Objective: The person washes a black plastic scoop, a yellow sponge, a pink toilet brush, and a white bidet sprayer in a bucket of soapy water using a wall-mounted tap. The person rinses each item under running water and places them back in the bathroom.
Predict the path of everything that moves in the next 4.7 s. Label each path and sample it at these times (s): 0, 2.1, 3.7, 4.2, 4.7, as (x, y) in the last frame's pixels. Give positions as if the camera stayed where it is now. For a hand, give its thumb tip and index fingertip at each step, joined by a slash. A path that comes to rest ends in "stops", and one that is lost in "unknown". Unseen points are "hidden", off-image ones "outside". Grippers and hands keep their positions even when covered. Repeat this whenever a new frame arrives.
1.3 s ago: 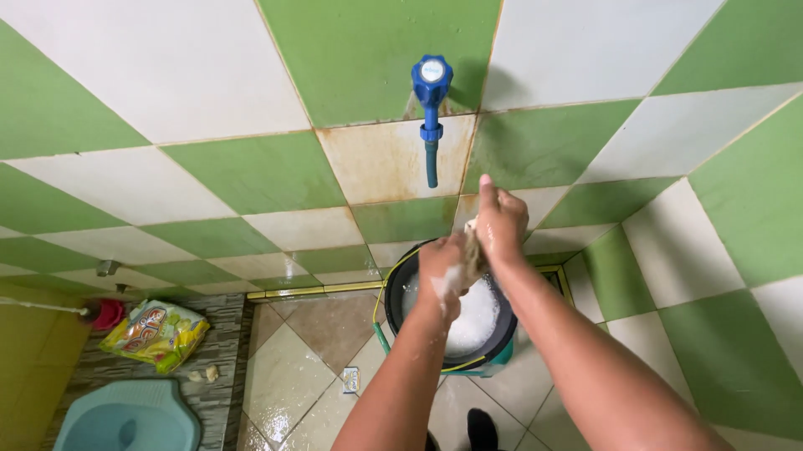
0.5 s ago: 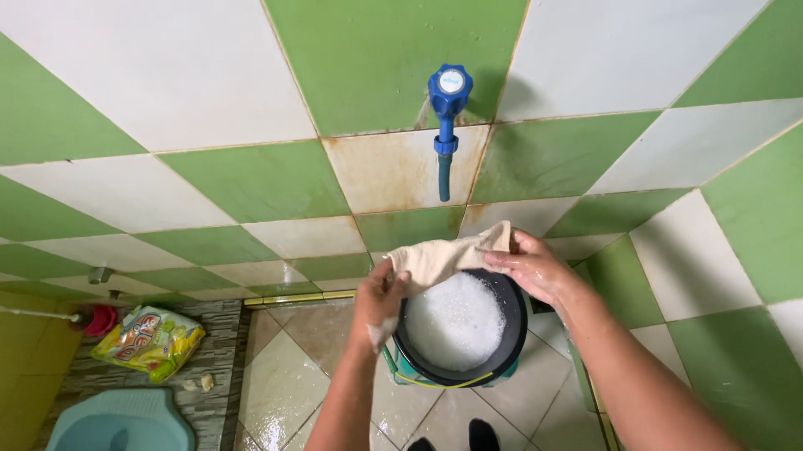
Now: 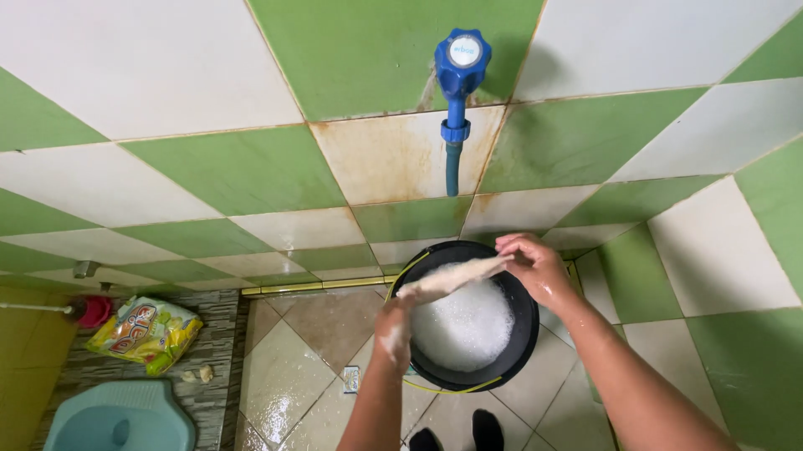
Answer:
small beige cloth: (454, 277) (449, 305) hidden (444, 301) (447, 300)
left hand: (412, 288)/(409, 291) (434, 283)/(439, 286) (439, 242)/(439, 254) (445, 249)/(441, 260) (456, 247)/(460, 254)
right hand: (500, 266)/(499, 256) (435, 294)/(451, 293) (454, 245)/(455, 283) (445, 256)/(441, 281) (449, 254)/(465, 292)

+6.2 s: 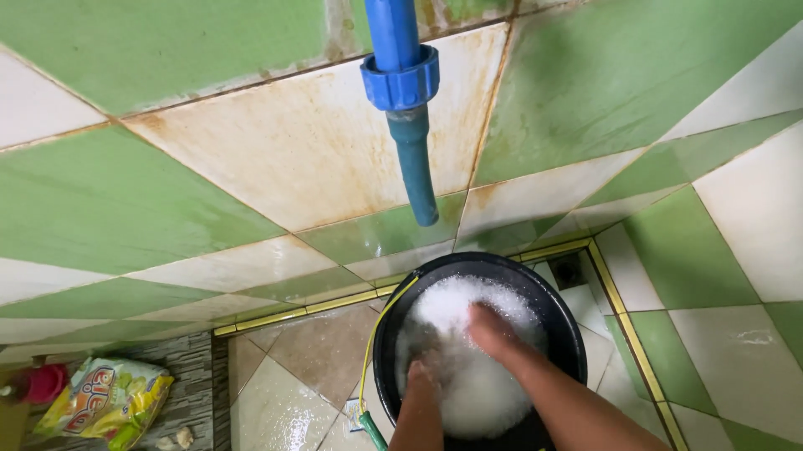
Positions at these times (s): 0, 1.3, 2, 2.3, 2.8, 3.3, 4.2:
small beige cloth: hidden (451, 325) (475, 328) (494, 330) (485, 385) (442, 380) (483, 329)
left hand: (450, 381)/(449, 353) (425, 304)/(426, 316) (406, 258)/(431, 249) (464, 288)/(494, 310) (509, 323)/(558, 373) (505, 340)/(512, 339) (359, 337)/(395, 345)
right hand: (476, 322)/(476, 322) (481, 337)/(479, 333) (394, 444)/outside (457, 218)/(462, 256) (433, 272)/(472, 352) outside (526, 233)/(533, 259)

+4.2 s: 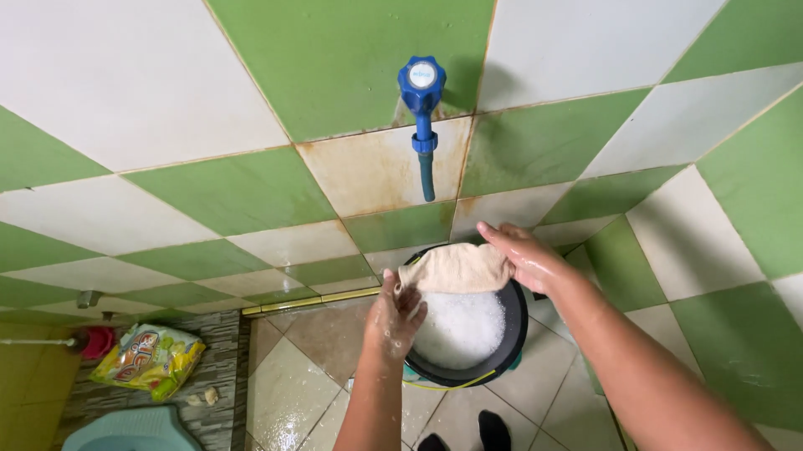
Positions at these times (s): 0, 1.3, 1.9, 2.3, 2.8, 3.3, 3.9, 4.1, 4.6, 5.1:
small beige cloth: (457, 268) (460, 303) (455, 314) (463, 301) (526, 308) (488, 311) (491, 306) (499, 328) (481, 325) (477, 308)
left hand: (392, 264)/(408, 279) (441, 338)/(442, 336) (429, 317)/(418, 318) (428, 275)/(453, 282) (442, 270)/(453, 287) (449, 258)/(461, 254) (460, 243)/(455, 240) (461, 259)/(457, 237) (451, 244)/(457, 243) (457, 247)/(467, 260)
right hand: (481, 217)/(487, 235) (474, 285)/(473, 280) (461, 298)/(470, 286) (462, 268)/(469, 267) (452, 251)/(459, 277) (455, 236)/(475, 263) (462, 230)/(484, 262) (447, 249)/(475, 277) (443, 245)/(465, 272) (448, 236)/(461, 262)

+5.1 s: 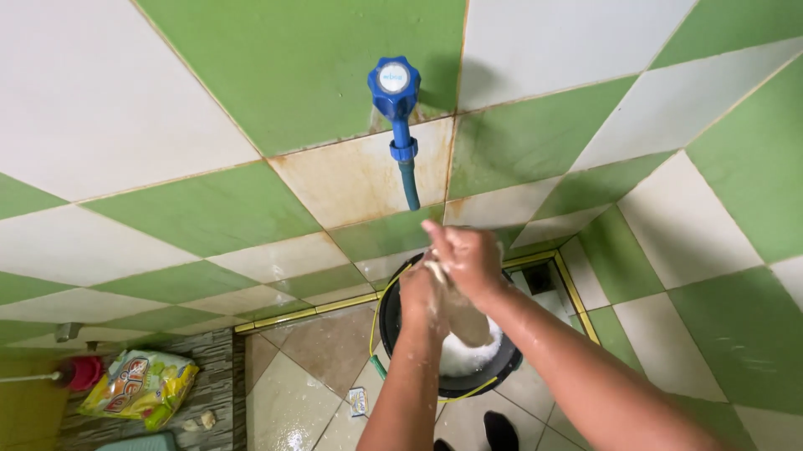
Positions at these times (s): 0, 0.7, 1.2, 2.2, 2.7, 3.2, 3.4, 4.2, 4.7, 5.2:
small beige cloth: (462, 309) (461, 308) (442, 321) (438, 316) (454, 304) (438, 301) (439, 302) (448, 314) (446, 306) (447, 284)
left hand: (438, 245)/(451, 257) (436, 260)/(447, 268) (439, 336)/(436, 323) (425, 312)/(423, 323) (420, 298)/(425, 303) (419, 330)/(415, 324) (421, 360)/(436, 339) (455, 284)/(445, 276) (432, 259)/(447, 243) (452, 252)/(463, 251)
right hand: (424, 236)/(440, 263) (449, 242)/(455, 258) (449, 326)/(446, 301) (450, 315)/(442, 292) (462, 289)/(465, 280) (455, 292)/(453, 269) (457, 304)/(458, 310) (420, 271)/(431, 276) (419, 287)/(435, 300) (423, 245)/(440, 257)

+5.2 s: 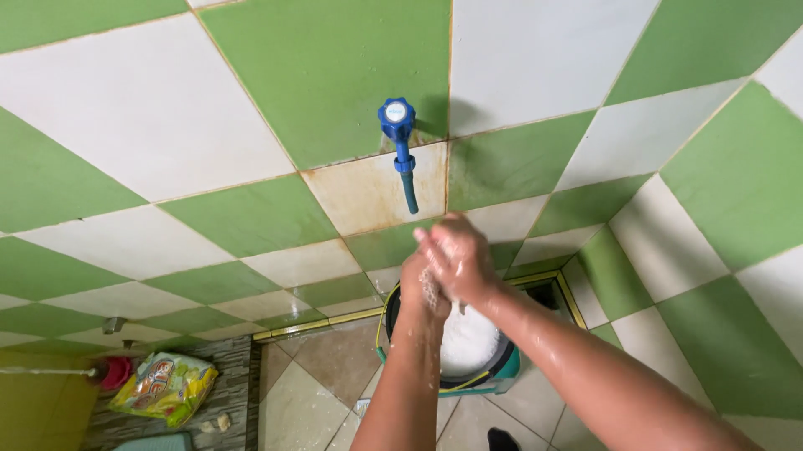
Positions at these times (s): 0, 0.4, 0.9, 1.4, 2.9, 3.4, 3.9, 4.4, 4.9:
small beige cloth: (438, 278) (427, 283) (459, 253) (441, 235) (448, 269) (446, 323) (448, 307) (450, 285) (452, 255)
left hand: (443, 254)/(453, 255) (458, 260)/(457, 253) (438, 230)/(458, 232) (409, 201)/(433, 207) (448, 283)/(433, 277) (443, 347)/(440, 336) (449, 363)/(444, 365) (446, 358)/(438, 345) (467, 276)/(428, 244)
right hand: (418, 243)/(432, 254) (410, 241)/(427, 256) (439, 186)/(455, 206) (449, 164)/(456, 182) (444, 272)/(449, 248) (456, 324)/(442, 299) (456, 320)/(458, 327) (459, 315)/(457, 314) (451, 239)/(453, 226)

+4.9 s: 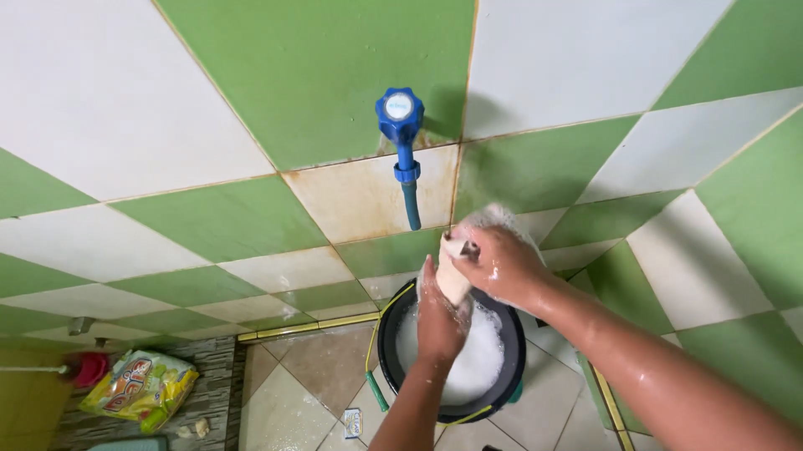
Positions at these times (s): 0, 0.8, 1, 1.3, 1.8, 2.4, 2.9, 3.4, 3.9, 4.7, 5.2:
small beige cloth: (453, 271) (452, 231) (446, 227) (441, 251) (439, 260) (442, 274) (442, 325) (444, 323) (445, 321) (436, 248) (443, 246)
left hand: (469, 295)/(426, 255) (437, 242)/(441, 240) (443, 233)/(438, 250) (438, 233)/(444, 255) (433, 256)/(436, 250) (440, 271)/(438, 293) (429, 338)/(409, 322) (439, 384)/(437, 382) (408, 320)/(413, 315) (429, 240)/(427, 252) (433, 243)/(436, 254)
right hand: (453, 253)/(456, 238) (432, 229)/(431, 215) (433, 228)/(429, 215) (439, 225)/(438, 226) (441, 240)/(440, 216) (449, 258)/(452, 272) (449, 330)/(455, 305) (462, 335)/(463, 324) (460, 304)/(449, 296) (447, 259)/(427, 236) (448, 223)/(442, 235)

